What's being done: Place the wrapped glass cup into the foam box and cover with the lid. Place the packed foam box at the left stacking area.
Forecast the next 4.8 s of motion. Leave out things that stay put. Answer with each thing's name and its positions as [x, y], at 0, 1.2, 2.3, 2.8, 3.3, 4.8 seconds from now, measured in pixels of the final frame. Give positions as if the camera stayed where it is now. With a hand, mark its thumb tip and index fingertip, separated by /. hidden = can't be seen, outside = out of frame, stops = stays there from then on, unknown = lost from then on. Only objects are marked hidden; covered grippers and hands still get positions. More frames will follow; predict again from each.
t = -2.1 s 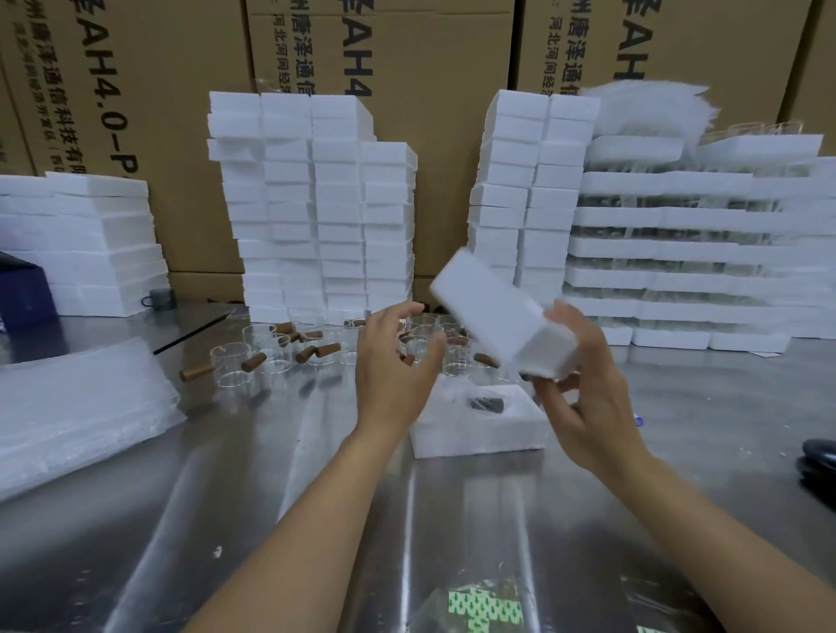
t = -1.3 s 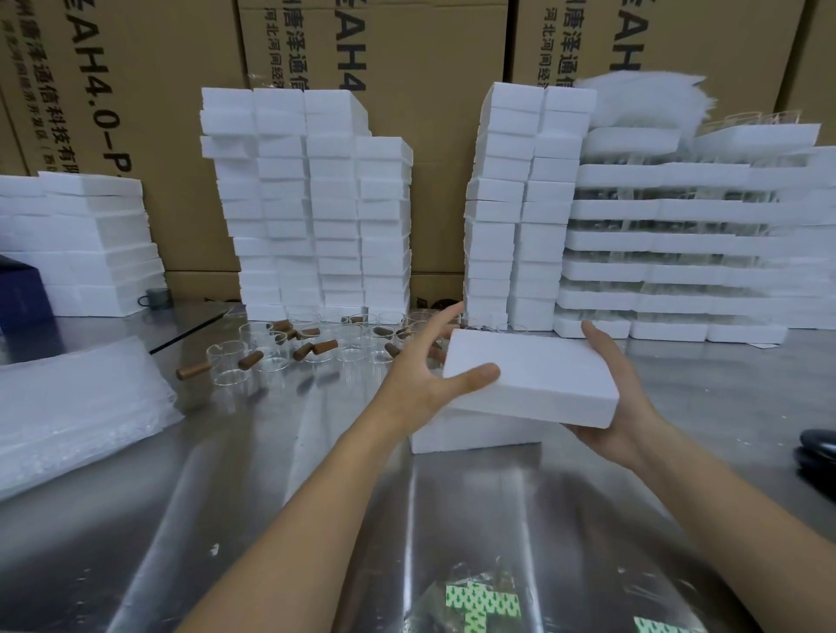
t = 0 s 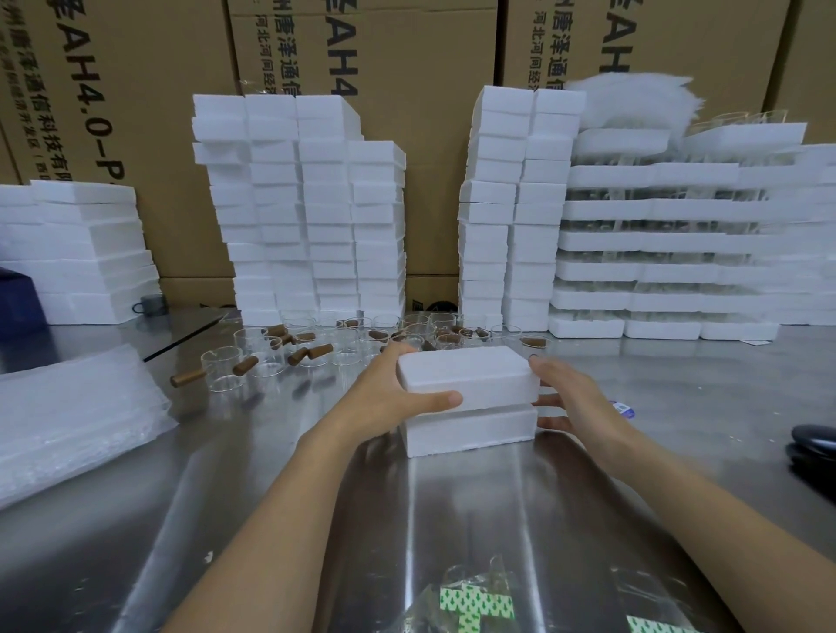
white foam box base with wrapped cup: [470, 428] [469, 426] [472, 366] hidden hidden hidden
left hand: [460, 395]/[424, 354] [456, 423]/[425, 362] [452, 408]/[425, 342] unknown
right hand: [529, 359]/[517, 370] [523, 370]/[523, 387] [510, 374]/[507, 343] unknown

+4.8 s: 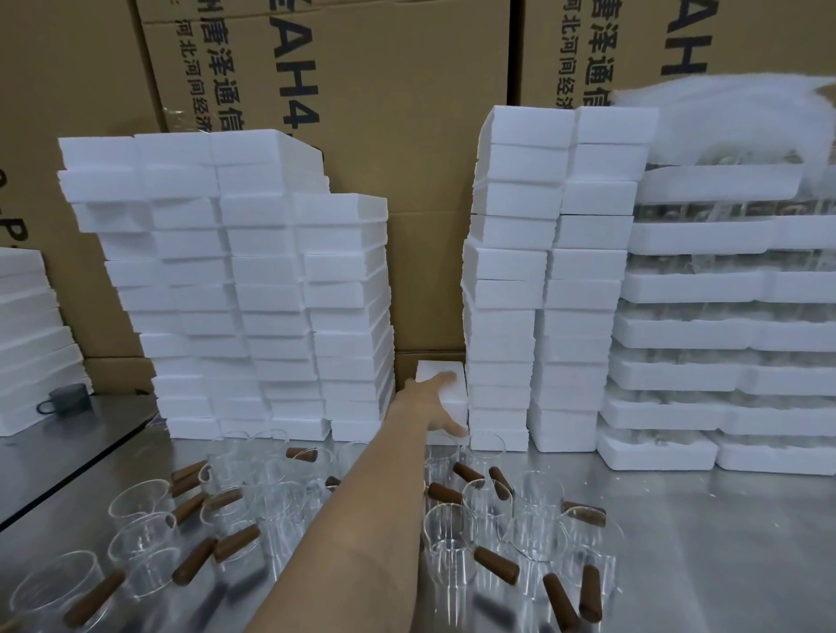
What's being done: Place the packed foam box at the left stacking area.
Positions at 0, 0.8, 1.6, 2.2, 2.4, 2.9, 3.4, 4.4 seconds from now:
white foam box half with hollow: [341, 209] [341, 209] hidden hidden hidden hidden hidden outside
flat white foam box half: [342, 238] [342, 238] hidden hidden hidden hidden hidden outside

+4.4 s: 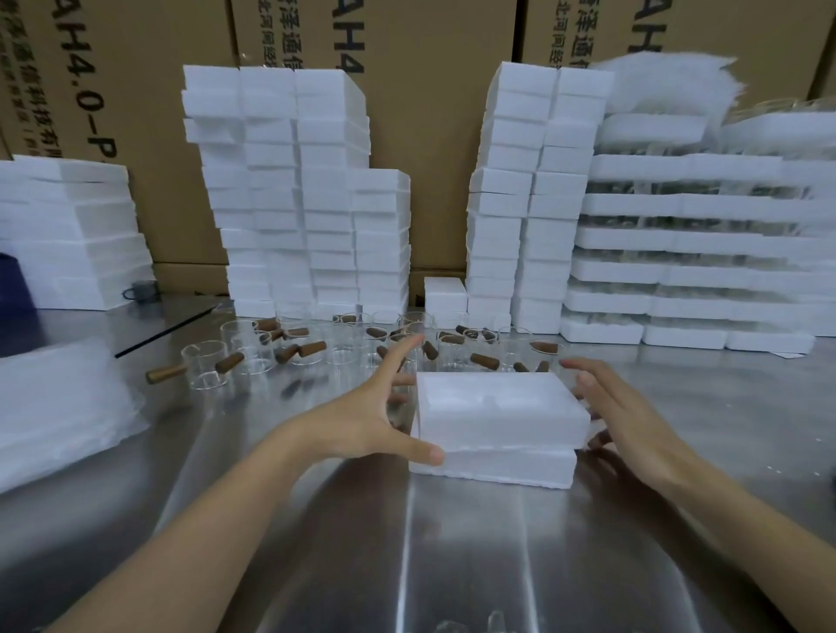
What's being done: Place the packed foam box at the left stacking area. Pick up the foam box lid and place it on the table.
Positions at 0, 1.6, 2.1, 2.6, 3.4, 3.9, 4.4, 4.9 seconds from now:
white foam box half with hollow: [502, 410] [641, 347] [632, 348] [624, 349] [622, 357] stops
flat white foam box half: [494, 462] [616, 369] [653, 384] [692, 401] stops
bubble wrap pouch: [59, 402] [59, 402] [5, 415] [73, 350] [388, 440] [392, 445] stops
left hand: [446, 460]/[429, 333] [424, 386]/[416, 333] [70, 344]/[23, 327] [65, 275]/[63, 291] [458, 433]/[444, 398] [408, 415]/[401, 391] [330, 403]/[343, 372] [327, 399]/[333, 364]
right hand: [586, 368]/[558, 359] [627, 396]/[679, 366] unknown

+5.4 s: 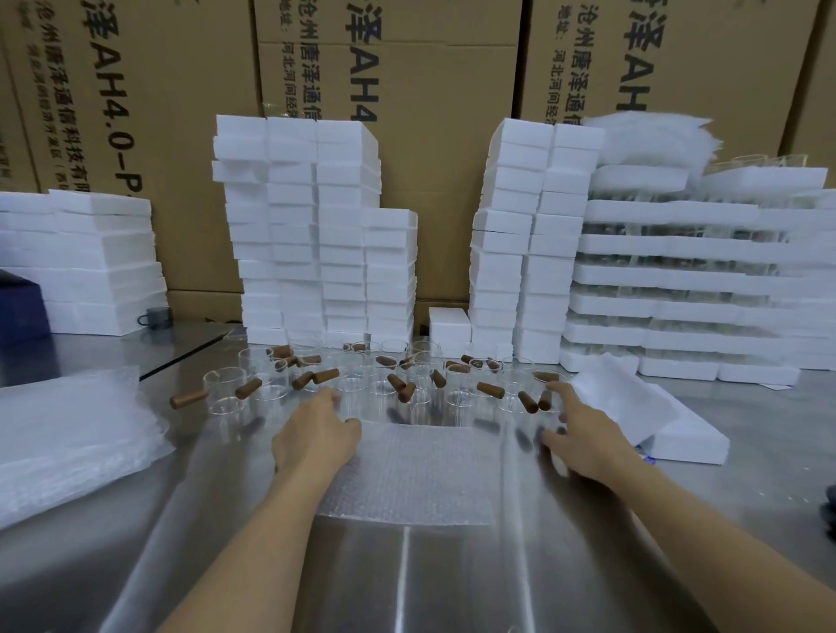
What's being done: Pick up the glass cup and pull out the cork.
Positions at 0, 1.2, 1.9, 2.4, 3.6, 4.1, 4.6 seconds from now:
glass cup with wooden handle: [549, 395] [546, 343] [484, 324] [480, 315] [484, 328] [489, 342] [490, 346]
left hand: [348, 414]/[335, 390] [500, 378]/[513, 379] [491, 357]/[492, 351] [486, 348]/[496, 352] [485, 343]/[474, 333] [505, 379]/[485, 339] [501, 368]/[483, 316]
right hand: [542, 433]/[548, 388] [542, 371]/[544, 369] [490, 378]/[504, 379] [495, 367]/[482, 352] [508, 364]/[483, 367] [516, 337]/[487, 343] [507, 343]/[479, 351]

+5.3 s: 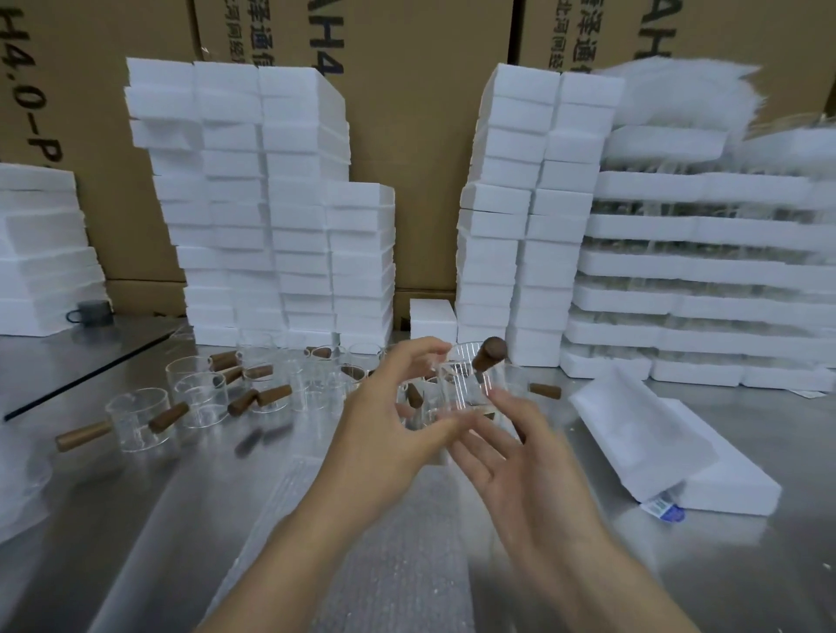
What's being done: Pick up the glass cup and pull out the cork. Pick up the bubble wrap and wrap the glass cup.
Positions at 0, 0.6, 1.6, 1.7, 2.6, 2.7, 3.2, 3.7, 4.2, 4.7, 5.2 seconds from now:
bubble wrap pouch: [350, 555] [350, 555] [350, 555] [350, 555] [350, 555] [348, 552] [374, 496] [358, 498] [379, 493] [409, 420] [457, 443]
glass cup with wooden handle: [470, 376] [470, 382] [472, 406] [473, 410] [519, 414] [523, 413] [475, 410] [464, 415] [446, 435] [435, 430] [435, 418]
left hand: [476, 411]/[453, 345] [476, 424]/[456, 350] [494, 437]/[459, 378] [491, 439]/[456, 383] [478, 492]/[432, 490] [468, 505]/[431, 501] [410, 402]/[417, 420] [414, 393]/[421, 403] [413, 392]/[429, 400] [474, 423]/[480, 426] [445, 405]/[445, 368]
right hand: [484, 393]/[471, 387] [486, 399]/[505, 379] [477, 415]/[496, 400] [460, 435]/[509, 392] [527, 439]/[508, 450] [529, 443]/[511, 449] [497, 445]/[481, 464] [491, 445]/[473, 466] [477, 462]/[471, 490] [461, 463]/[448, 484] [451, 476]/[428, 466]

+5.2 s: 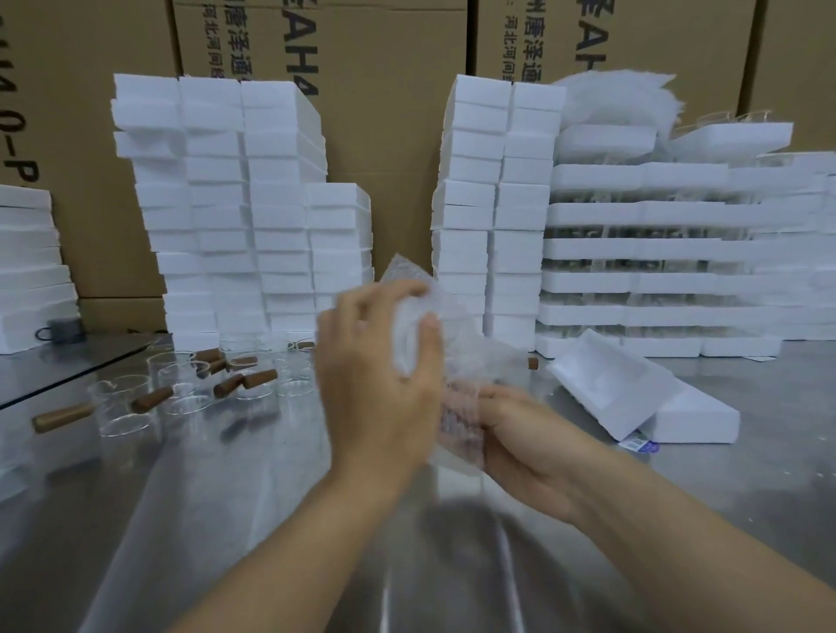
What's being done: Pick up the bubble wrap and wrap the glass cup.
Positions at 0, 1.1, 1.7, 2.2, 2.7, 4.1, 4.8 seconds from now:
bubble wrap pouch: [441, 352] [487, 401] [489, 412] [434, 366] [450, 369] [439, 378] [421, 386]
glass cup with wooden handle: [421, 359] [449, 374] [438, 385] [414, 365] [423, 373] [423, 380] [413, 384]
left hand: [429, 318]/[427, 289] [461, 331]/[452, 331] [464, 350]/[445, 346] [390, 321]/[390, 334] [426, 341]/[427, 349] [436, 338]/[443, 350] [421, 339]/[433, 360]

